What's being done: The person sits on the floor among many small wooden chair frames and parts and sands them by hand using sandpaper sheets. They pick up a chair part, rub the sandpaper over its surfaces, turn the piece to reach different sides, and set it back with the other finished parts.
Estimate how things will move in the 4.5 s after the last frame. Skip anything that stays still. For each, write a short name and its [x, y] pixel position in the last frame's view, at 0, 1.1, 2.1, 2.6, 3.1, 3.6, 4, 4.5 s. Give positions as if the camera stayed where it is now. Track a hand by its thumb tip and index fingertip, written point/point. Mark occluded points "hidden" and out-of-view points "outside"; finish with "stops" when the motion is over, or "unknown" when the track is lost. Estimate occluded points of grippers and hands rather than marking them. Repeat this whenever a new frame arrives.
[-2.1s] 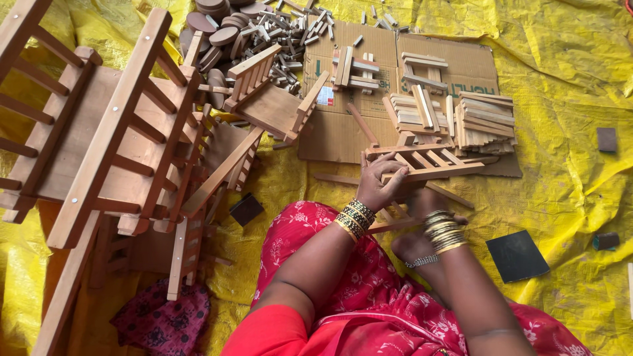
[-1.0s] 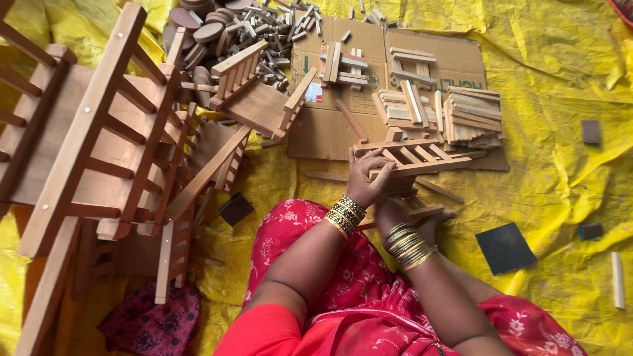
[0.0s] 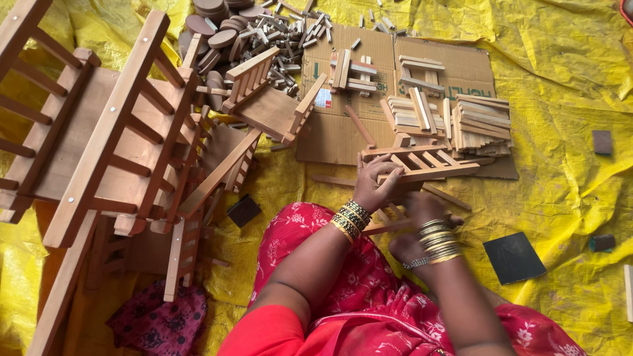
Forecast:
left hand: [399, 173]/[401, 172] [399, 173]/[401, 171] [396, 179]/[397, 175] [396, 185]/[399, 184] [393, 185]/[396, 184] [395, 186]/[397, 185] [394, 183]/[396, 183] [388, 182]/[393, 182]
right hand: [408, 199]/[409, 201] [400, 204]/[396, 198] [421, 211]/[427, 201] [386, 225]/[391, 225] [376, 230]/[374, 230] [405, 224]/[406, 227] [434, 201]/[442, 200] [359, 195]/[361, 179]

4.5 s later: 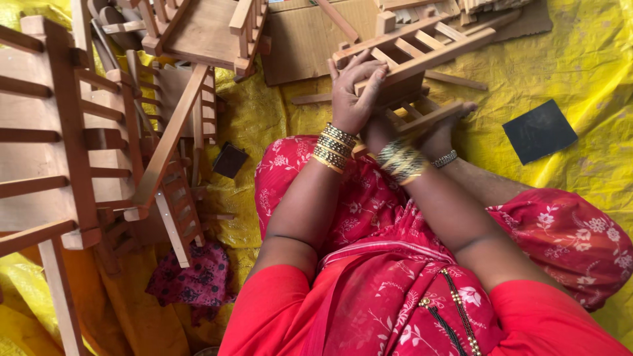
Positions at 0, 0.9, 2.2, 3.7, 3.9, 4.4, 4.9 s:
small grey sandpaper piece: [441, 75] [439, 65] [415, 92] hidden hidden hidden hidden
left hand: [381, 73]/[386, 71] [387, 60]/[392, 59] [390, 71]/[396, 70] [386, 53]/[390, 55] [383, 56]/[387, 58] [385, 54]/[391, 54] [386, 67]/[392, 62]
right hand: [352, 97]/[351, 76] [439, 51]/[442, 44] [420, 96]/[407, 95] [409, 89]/[412, 91] [411, 93]/[408, 95] [408, 91]/[410, 93] [414, 92]/[417, 92]

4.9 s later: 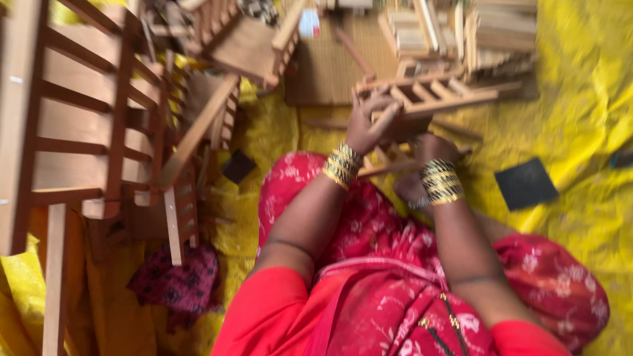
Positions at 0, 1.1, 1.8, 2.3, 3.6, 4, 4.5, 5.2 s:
small grey sandpaper piece: hidden hidden [422, 141] [401, 136] hidden hidden [384, 142] hidden
left hand: [395, 110]/[400, 107] [397, 115]/[402, 115] [397, 112]/[402, 112] [393, 107]/[398, 104] [398, 96]/[402, 94] stops
right hand: [415, 137]/[417, 137] [427, 151]/[426, 151] [412, 150]/[440, 129] [408, 133]/[412, 127] [407, 123]/[409, 122] [368, 148]/[371, 139] [382, 131]/[386, 126] [440, 112]/[443, 116]

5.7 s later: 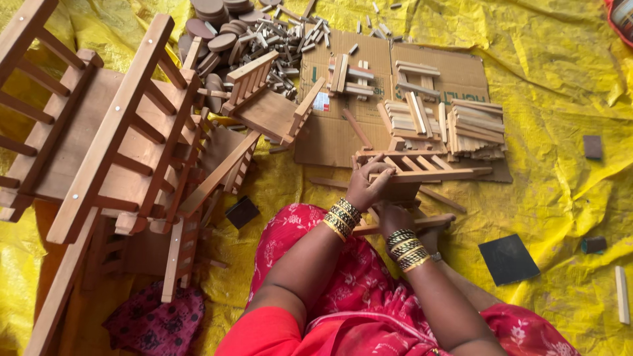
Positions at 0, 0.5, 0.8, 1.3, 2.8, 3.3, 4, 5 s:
right hand: [377, 205]/[378, 199] [416, 191]/[423, 201] [387, 202]/[388, 200] [412, 185]/[417, 191] [371, 203]/[371, 192] [424, 192]/[426, 190] [354, 213]/[351, 208] [365, 211]/[363, 206]

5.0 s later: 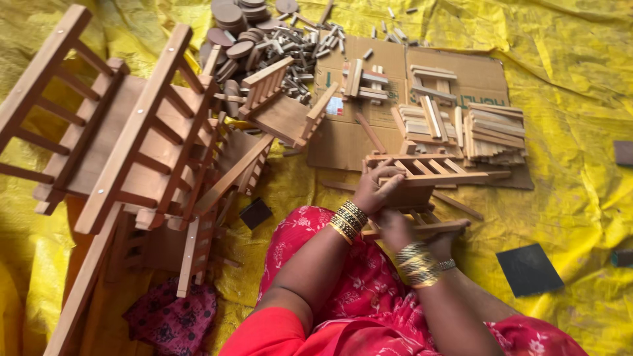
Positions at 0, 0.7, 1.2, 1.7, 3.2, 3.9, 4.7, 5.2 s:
small wooden frame with slatted rails and a long pole: [415, 192] [414, 196] [404, 186] [375, 161] [413, 186] [401, 180] [401, 174] [381, 172]
small grey sandpaper piece: hidden hidden [465, 269] [453, 262] [430, 229] [403, 204] [508, 178] hidden
left hand: [401, 179]/[404, 176] [400, 181]/[402, 178] [384, 167]/[384, 156] [357, 178]/[349, 173] [376, 174]/[374, 193] [368, 163]/[363, 151] [407, 167]/[419, 129] [374, 147]/[380, 104]
right hand: [379, 216]/[378, 210] [374, 217]/[370, 206] [479, 266]/[480, 256] [470, 262]/[473, 253] [443, 216]/[456, 192] [417, 186]/[436, 168] [518, 184]/[542, 178] [401, 199]/[402, 189]

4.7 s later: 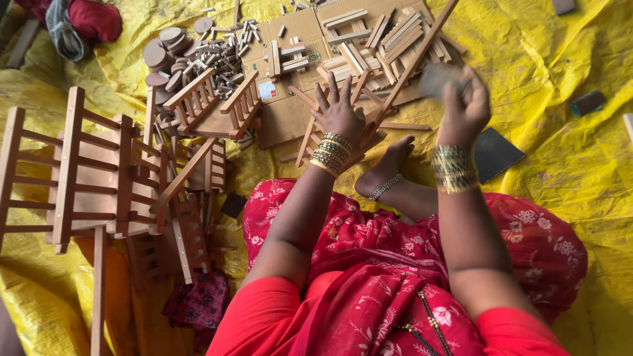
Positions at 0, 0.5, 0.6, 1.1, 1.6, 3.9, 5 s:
small wooden frame with slatted rails and a long pole: [354, 124] [340, 129] [335, 130] [336, 130] [336, 125] [323, 121] [326, 121]
small grey sandpaper piece: [442, 82] hidden hidden hidden [349, 150] hidden hidden
left hand: [357, 115]/[350, 76] [324, 110]/[308, 71] [321, 111]/[304, 73] [314, 112]/[301, 77] [307, 107]/[296, 76] [287, 87]/[277, 75] [297, 99]/[278, 71]
right hand: [453, 84]/[472, 68] [365, 145]/[363, 136] [381, 128]/[378, 120] [369, 143]/[366, 130] [350, 155]/[339, 139] [330, 170]/[327, 162] [353, 135]/[353, 132]

